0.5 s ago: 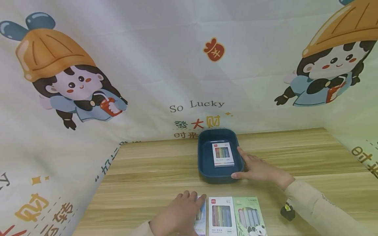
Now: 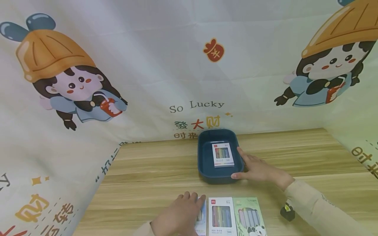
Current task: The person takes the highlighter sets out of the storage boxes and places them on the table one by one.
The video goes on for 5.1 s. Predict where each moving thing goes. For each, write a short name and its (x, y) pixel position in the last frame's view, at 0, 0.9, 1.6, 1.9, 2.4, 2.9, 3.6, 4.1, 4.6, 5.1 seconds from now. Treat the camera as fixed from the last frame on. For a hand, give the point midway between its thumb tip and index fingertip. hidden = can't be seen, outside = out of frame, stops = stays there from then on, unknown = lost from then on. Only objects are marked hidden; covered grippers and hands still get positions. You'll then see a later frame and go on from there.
left hand: (200, 213) (202, 213) (202, 213) (203, 213) (203, 214) (203, 214) (202, 213) (199, 208) (199, 199) (202, 181)

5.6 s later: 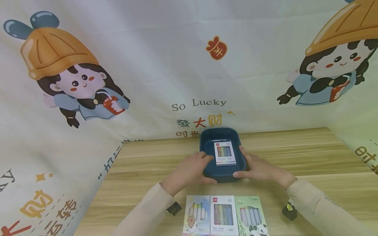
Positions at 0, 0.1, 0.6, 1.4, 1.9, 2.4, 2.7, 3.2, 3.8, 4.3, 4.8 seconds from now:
left hand: (208, 166) (209, 164) (211, 157) (216, 147) (219, 144) unknown

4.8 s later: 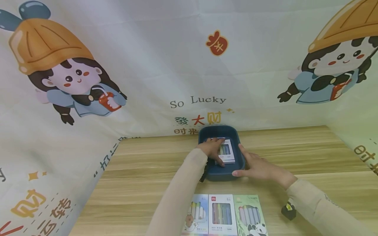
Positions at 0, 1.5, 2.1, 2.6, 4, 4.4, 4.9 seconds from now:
white highlighter box with red logo: (223, 150) (223, 151) (223, 147) (222, 145) (219, 142) (217, 143) (217, 145)
left hand: (218, 149) (217, 148) (217, 145) (217, 143) (214, 141) (212, 142) (212, 143)

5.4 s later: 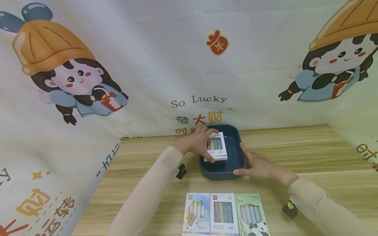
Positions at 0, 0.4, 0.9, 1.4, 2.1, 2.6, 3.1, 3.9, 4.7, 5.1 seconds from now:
white highlighter box with red logo: (215, 146) (212, 148) (210, 152) (207, 156) (202, 159) (199, 161) (195, 165) (190, 172) (184, 179) (182, 184)
left hand: (210, 144) (208, 147) (206, 151) (204, 154) (199, 156) (196, 159) (192, 162) (187, 169) (181, 176) (179, 180)

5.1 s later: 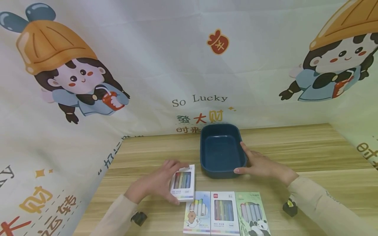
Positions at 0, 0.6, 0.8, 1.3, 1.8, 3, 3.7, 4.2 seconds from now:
white highlighter box with red logo: (182, 182) (178, 191) (177, 193) (174, 197) (173, 203) (173, 210) stops
left hand: (180, 179) (177, 187) (175, 189) (173, 194) (172, 199) (172, 205) stops

